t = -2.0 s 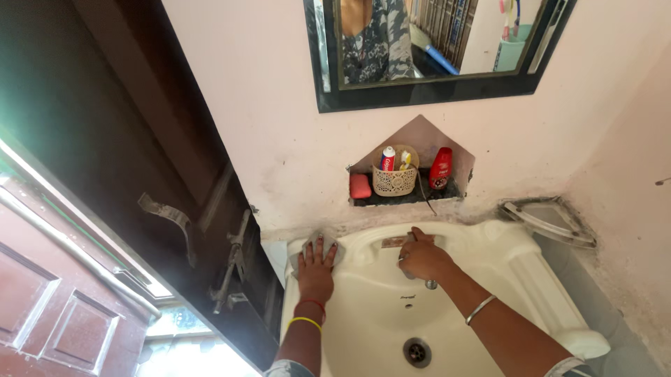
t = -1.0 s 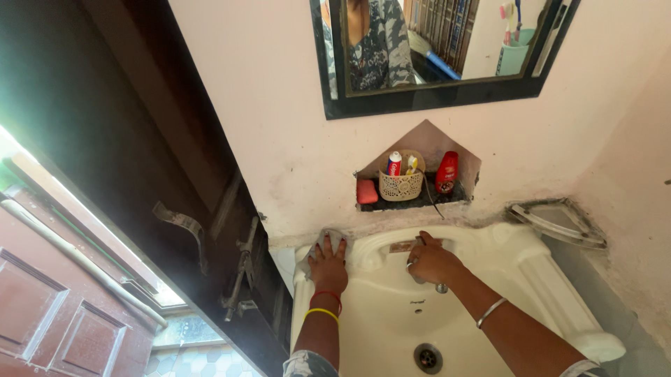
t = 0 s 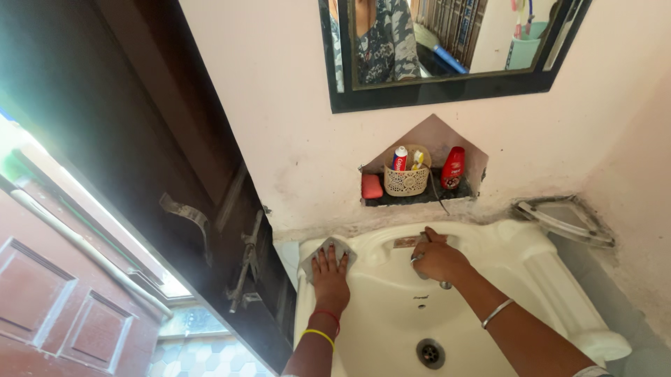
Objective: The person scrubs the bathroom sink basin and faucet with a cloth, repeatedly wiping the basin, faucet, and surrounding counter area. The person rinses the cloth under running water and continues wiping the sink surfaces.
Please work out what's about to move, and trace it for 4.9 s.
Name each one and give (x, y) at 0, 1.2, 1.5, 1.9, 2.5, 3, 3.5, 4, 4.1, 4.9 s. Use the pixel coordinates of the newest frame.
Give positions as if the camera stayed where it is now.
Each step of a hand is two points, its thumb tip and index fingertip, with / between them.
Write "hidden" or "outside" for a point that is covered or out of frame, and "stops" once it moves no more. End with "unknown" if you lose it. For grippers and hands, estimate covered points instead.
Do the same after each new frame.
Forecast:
grey patterned cloth: (327, 258) (316, 249) (317, 258) (320, 257) (326, 250) (330, 246) (331, 259) (322, 256) (316, 263) (318, 278)
left hand: (340, 278)/(343, 253) (336, 256)/(323, 234) (339, 266)/(325, 244) (339, 269)/(332, 246) (351, 259)/(336, 237) (354, 260)/(350, 237) (362, 275)/(348, 255) (341, 271)/(336, 252) (337, 274)/(330, 254) (339, 282)/(319, 261)

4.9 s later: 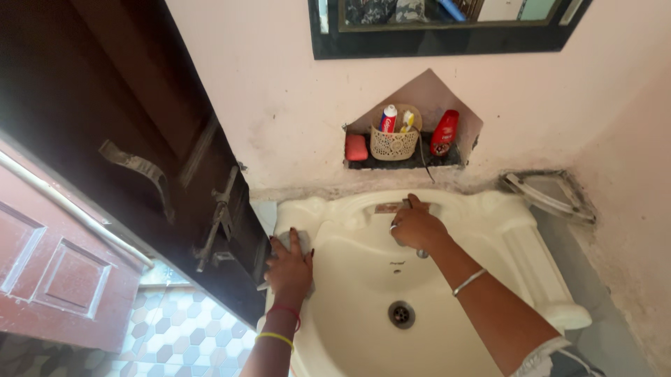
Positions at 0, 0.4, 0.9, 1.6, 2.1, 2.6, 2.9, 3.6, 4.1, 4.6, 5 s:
grey patterned cloth: (289, 249) (284, 225) (280, 229) (273, 273) (283, 232) (275, 245) (277, 273) (279, 243) (282, 221) (286, 210) (289, 215)
left hand: (311, 254)/(291, 231) (297, 212)/(271, 212) (302, 230)/(283, 213) (299, 277)/(284, 248) (308, 233)/(287, 209) (294, 233)/(258, 235) (295, 267)/(263, 270) (302, 243)/(271, 229) (308, 215)/(271, 204) (316, 203)/(270, 195) (318, 215)/(292, 197)
right hand: (394, 232)/(395, 226) (391, 231)/(390, 225) (390, 230)/(388, 229) (401, 239)/(398, 237) (399, 233)/(397, 227) (400, 235)/(399, 229) (402, 228)/(403, 220) (396, 217)/(391, 219) (398, 220)/(390, 217) (404, 225)/(398, 225) (398, 220)/(390, 218)

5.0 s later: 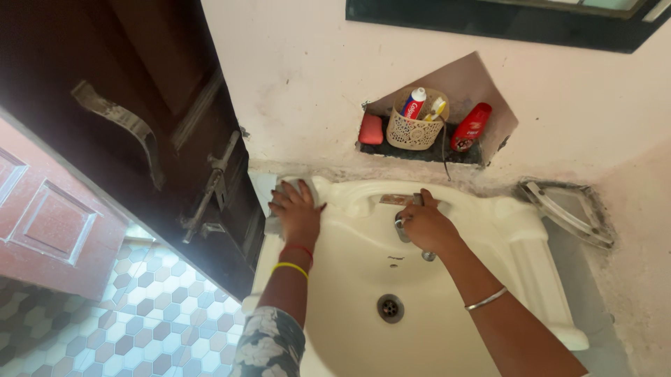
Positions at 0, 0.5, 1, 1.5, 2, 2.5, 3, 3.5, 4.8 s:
grey patterned cloth: (292, 199) (289, 229) (268, 267) (281, 225) (286, 218) (270, 267) (282, 234) (285, 214) (258, 282)
left hand: (322, 204)/(298, 180) (318, 237)/(312, 214) (295, 279)/(271, 243) (301, 229)/(275, 205) (303, 216)/(265, 206) (293, 275)/(253, 256) (303, 235)/(260, 221) (308, 210)/(271, 203) (260, 269)/(229, 279)
right hand: (409, 224)/(400, 220) (408, 220)/(402, 220) (408, 219)/(404, 213) (406, 217)/(408, 209) (412, 218)/(411, 210) (405, 226)/(408, 214) (407, 225)/(407, 215) (408, 215)/(410, 209) (407, 219)/(407, 208)

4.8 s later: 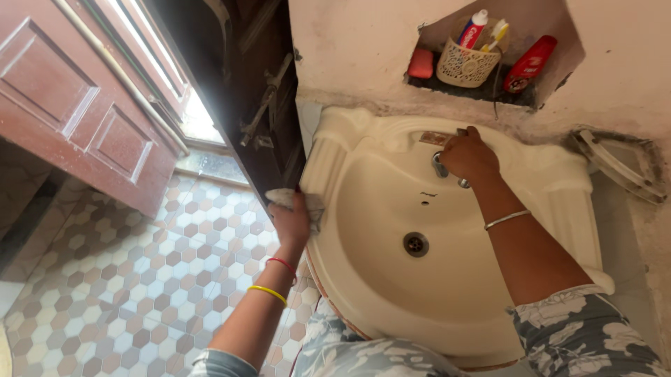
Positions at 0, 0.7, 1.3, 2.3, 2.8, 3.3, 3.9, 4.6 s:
grey patterned cloth: (296, 205) (312, 228) (305, 223) (290, 216) (300, 216) (299, 198) (319, 141) (326, 133)
left hand: (300, 191)/(270, 202) (316, 201)/(278, 223) (329, 202)/(279, 212) (267, 189)/(296, 201) (279, 188)/(297, 204) (315, 189)/(276, 189) (333, 150)/(311, 128) (351, 139)/(340, 115)
right hand: (444, 157)/(445, 149) (437, 153)/(438, 149) (435, 152)/(438, 146) (432, 148)/(439, 141) (431, 148)/(436, 143) (430, 146)/(439, 142) (429, 150)/(431, 150) (425, 157)/(428, 151)

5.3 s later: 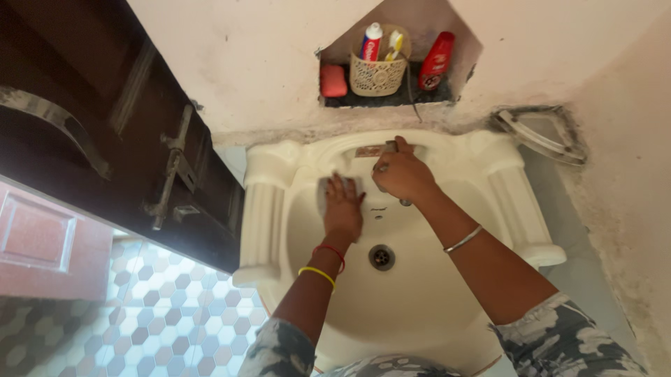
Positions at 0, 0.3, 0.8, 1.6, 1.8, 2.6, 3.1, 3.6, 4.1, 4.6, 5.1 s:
grey patterned cloth: (338, 193) (357, 217) (362, 244) (378, 252) (384, 251) (386, 246) (470, 236) (443, 147) (411, 145) (423, 164) (427, 170)
left hand: (360, 197)/(350, 180) (343, 199)/(352, 191) (345, 222)/(366, 217) (352, 236)/(362, 225) (349, 238)/(356, 233) (339, 209)/(341, 210) (460, 232)/(467, 218) (320, 189)/(304, 168) (311, 198)/(295, 159) (308, 202)/(298, 161) (308, 210)/(298, 162)
right hand: (375, 176)/(380, 171) (386, 185)/(388, 161) (384, 228)/(387, 214) (391, 236)/(392, 227) (415, 226)/(421, 219) (425, 254)/(416, 231) (471, 221)/(469, 208) (447, 159)/(457, 141) (413, 161)/(403, 145) (426, 175)/(417, 159) (421, 189)/(416, 166)

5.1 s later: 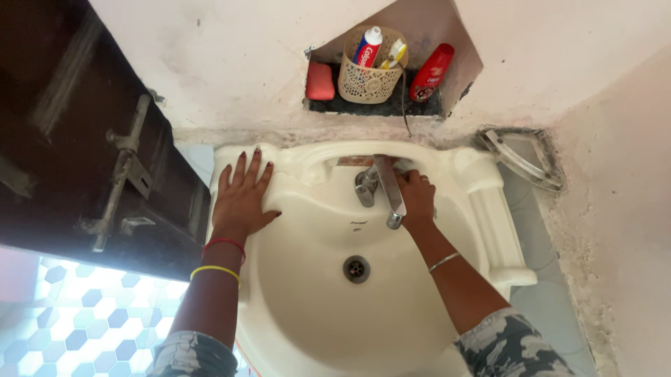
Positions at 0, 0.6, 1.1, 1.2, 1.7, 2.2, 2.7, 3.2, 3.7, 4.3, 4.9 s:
grey patterned cloth: (407, 178) (380, 199) (335, 177) (330, 166) (333, 166) (332, 168) (325, 176) (286, 177) (339, 164) (330, 184) (337, 167)
right hand: (399, 198)/(396, 173) (378, 213)/(377, 201) (334, 194)/(333, 168) (331, 180)/(335, 158) (332, 182)/(335, 172) (330, 188)/(330, 178) (326, 189)/(325, 173) (287, 199)/(278, 176) (331, 185)/(340, 174) (333, 175)/(338, 159) (327, 181)/(329, 164)

